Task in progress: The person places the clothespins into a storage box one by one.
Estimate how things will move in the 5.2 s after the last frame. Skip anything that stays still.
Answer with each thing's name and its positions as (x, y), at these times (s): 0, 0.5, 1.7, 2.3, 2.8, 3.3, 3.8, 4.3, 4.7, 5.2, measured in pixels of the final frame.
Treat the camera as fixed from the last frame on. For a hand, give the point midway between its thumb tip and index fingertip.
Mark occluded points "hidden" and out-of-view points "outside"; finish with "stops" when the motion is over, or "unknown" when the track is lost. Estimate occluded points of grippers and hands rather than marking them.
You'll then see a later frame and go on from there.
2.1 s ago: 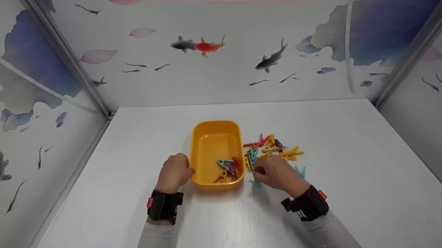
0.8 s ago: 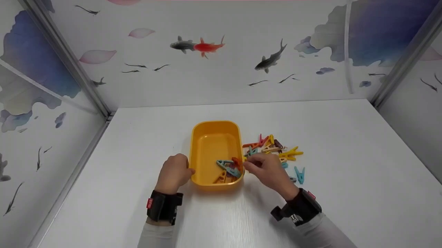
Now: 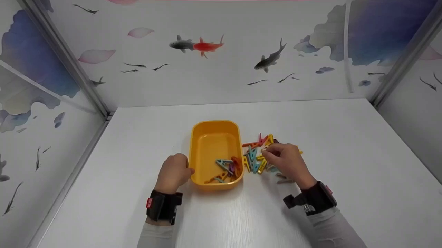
light blue clothespin: (274, 169) (274, 169) hidden hidden (271, 160) (258, 158) (243, 164) (232, 170) stops
right hand: (266, 155) (274, 161) (276, 167) (280, 159) (277, 154) (265, 153) (253, 160) (254, 159) (262, 156) (274, 157)

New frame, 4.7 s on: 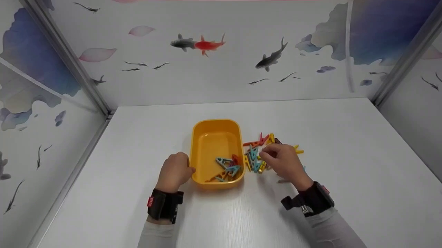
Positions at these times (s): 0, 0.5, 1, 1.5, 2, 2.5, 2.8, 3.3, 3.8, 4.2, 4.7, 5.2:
gray clothespin: (283, 180) (283, 180) (283, 180) (284, 179) (284, 179) (280, 176) (273, 167) (260, 162) (242, 166) (231, 176) stops
right hand: (263, 155) (275, 156) (281, 168) (284, 174) (284, 173) (280, 167) (277, 161) (265, 155) (249, 162) (250, 161) (266, 155) (290, 152)

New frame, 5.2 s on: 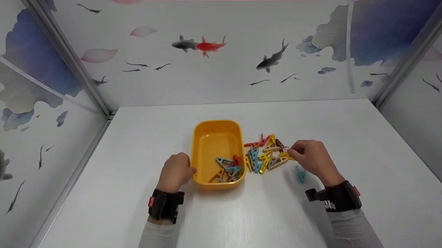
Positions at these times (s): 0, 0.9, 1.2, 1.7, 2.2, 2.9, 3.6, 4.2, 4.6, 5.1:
light blue clothespin: (301, 174) (301, 174) (301, 175) (301, 176) (295, 167) (281, 153) (255, 151) (240, 156) (231, 158) (231, 158)
right hand: (291, 153) (307, 168) (309, 169) (308, 170) (303, 161) (290, 146) (264, 145) (248, 148) (255, 148) (272, 147)

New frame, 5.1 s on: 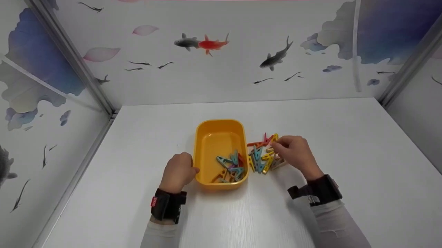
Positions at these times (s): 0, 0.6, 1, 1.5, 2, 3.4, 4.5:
gray clothespin: (277, 162) (277, 162) (277, 162) (277, 163) (278, 161) (243, 160) (232, 164)
right hand: (276, 147) (286, 151) (286, 155) (286, 157) (285, 155) (253, 154) (272, 149)

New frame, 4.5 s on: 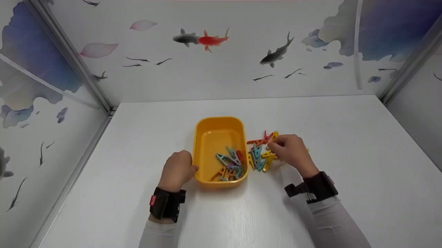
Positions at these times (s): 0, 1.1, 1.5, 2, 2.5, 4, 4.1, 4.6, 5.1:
yellow clothespin: (267, 164) (267, 164) (267, 164) (266, 165) (264, 155) (237, 159) stops
right hand: (272, 147) (276, 156) (274, 158) (272, 157) (271, 148) (239, 151) (243, 149) (263, 143) (274, 149)

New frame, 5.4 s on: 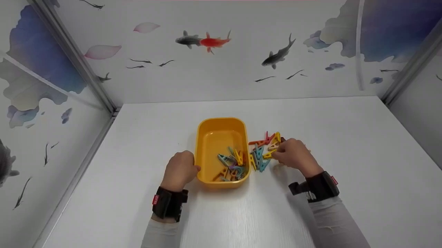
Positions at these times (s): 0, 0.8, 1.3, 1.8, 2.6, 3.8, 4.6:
beige clothespin: (279, 165) hidden hidden (277, 154) (255, 148) (215, 168) (215, 168)
right hand: (278, 159) (278, 163) (284, 165) (288, 161) (270, 159) (249, 158) (270, 151)

